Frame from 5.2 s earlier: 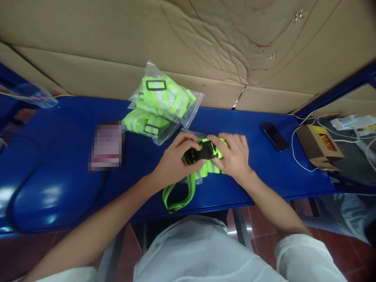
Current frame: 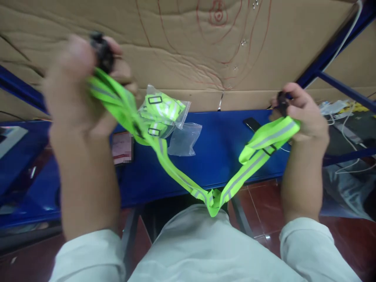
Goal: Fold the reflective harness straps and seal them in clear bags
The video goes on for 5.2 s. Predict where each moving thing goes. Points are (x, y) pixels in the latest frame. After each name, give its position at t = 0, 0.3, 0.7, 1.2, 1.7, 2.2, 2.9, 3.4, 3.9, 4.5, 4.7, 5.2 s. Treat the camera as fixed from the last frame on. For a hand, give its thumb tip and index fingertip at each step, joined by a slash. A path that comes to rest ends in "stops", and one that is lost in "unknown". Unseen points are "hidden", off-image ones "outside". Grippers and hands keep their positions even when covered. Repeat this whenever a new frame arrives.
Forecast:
neon green reflective harness with black buckle: (213, 196) (209, 148) (188, 143) (196, 149) (189, 147) (190, 146) (187, 146) (193, 146) (220, 156) (195, 151) (191, 152) (191, 149)
right hand: (287, 112)/(280, 88) (243, 131)/(205, 78) (203, 92)/(199, 51) (215, 73)/(193, 69) (195, 79)/(180, 86) (195, 95)/(185, 83) (192, 102)/(176, 81) (204, 104)/(188, 85) (255, 71)/(261, 46) (199, 91)/(196, 88) (195, 93)/(194, 93) (195, 94)/(194, 91)

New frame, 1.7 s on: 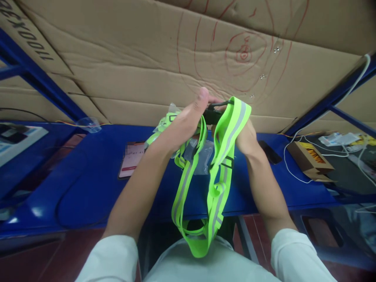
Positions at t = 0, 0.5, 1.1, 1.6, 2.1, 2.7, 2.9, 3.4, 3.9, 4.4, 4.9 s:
neon green reflective harness with black buckle: (213, 172) (214, 173) (213, 173) (218, 174) (249, 189) (218, 178) (214, 178) (213, 174) (207, 172) (202, 170) (201, 172)
right hand: (230, 109)/(209, 111) (226, 123)/(214, 110) (224, 130)/(213, 110) (235, 133)/(223, 115) (287, 108)/(293, 87) (231, 120)/(223, 114) (225, 120)/(220, 118) (225, 121)/(220, 116) (223, 129)/(217, 117) (217, 130)/(214, 118) (204, 142)/(202, 119)

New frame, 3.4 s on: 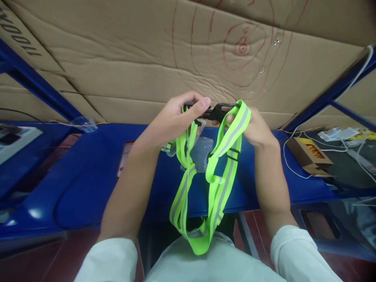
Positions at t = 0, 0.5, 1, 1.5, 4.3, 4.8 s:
neon green reflective harness with black buckle: (213, 172) (206, 170) (202, 168) (200, 170) (214, 216) (203, 221)
left hand: (212, 99)/(207, 113) (207, 93)/(199, 112) (210, 110)/(208, 109) (206, 106)/(200, 107) (105, 113)/(123, 110) (118, 127)/(117, 126)
right hand: (224, 118)/(219, 113) (223, 126)/(216, 114) (216, 127)/(212, 114) (203, 140)/(200, 116) (340, 145)/(328, 154) (273, 171)/(272, 165)

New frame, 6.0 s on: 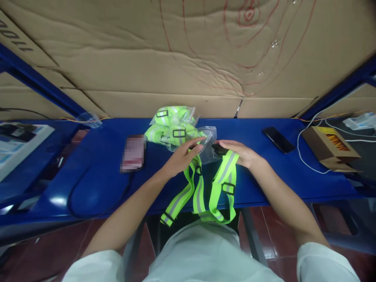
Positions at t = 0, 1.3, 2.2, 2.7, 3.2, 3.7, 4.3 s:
neon green reflective harness with black buckle: (201, 190) (204, 188) (211, 184) (213, 183) (207, 183) (202, 182) (206, 183)
left hand: (203, 145)/(205, 142) (204, 148)/(199, 158) (215, 162)/(214, 150) (207, 170)/(193, 168) (196, 158)/(196, 151) (191, 149)/(189, 144) (200, 163)/(207, 155)
right hand: (216, 144)/(213, 143) (210, 171)/(204, 147) (213, 166)/(208, 142) (213, 161)/(210, 146) (213, 161)/(209, 151) (215, 169)/(210, 158) (212, 159)/(212, 157)

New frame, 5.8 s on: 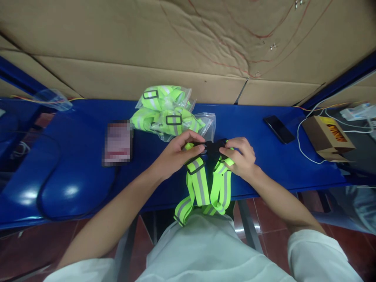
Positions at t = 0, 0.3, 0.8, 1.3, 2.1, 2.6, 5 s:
neon green reflective harness with black buckle: (206, 179) (207, 180) (200, 183) (231, 182) (215, 152) (200, 145) (186, 108)
left hand: (207, 147)/(203, 143) (210, 152)/(205, 140) (202, 160)/(198, 127) (169, 43)/outside (226, 89)/(216, 78) (209, 33)/(207, 40) (124, 47)/(121, 33)
right hand: (222, 151)/(218, 153) (217, 155)/(212, 156) (217, 164)/(208, 135) unknown

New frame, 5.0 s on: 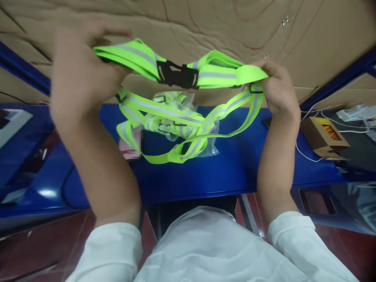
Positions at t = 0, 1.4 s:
neon green reflective harness with black buckle: (191, 110) (230, 123)
left hand: (145, 63)/(142, 52) (221, 123)/(217, 92)
right hand: (252, 81)/(248, 71) (240, 42)/(249, 31)

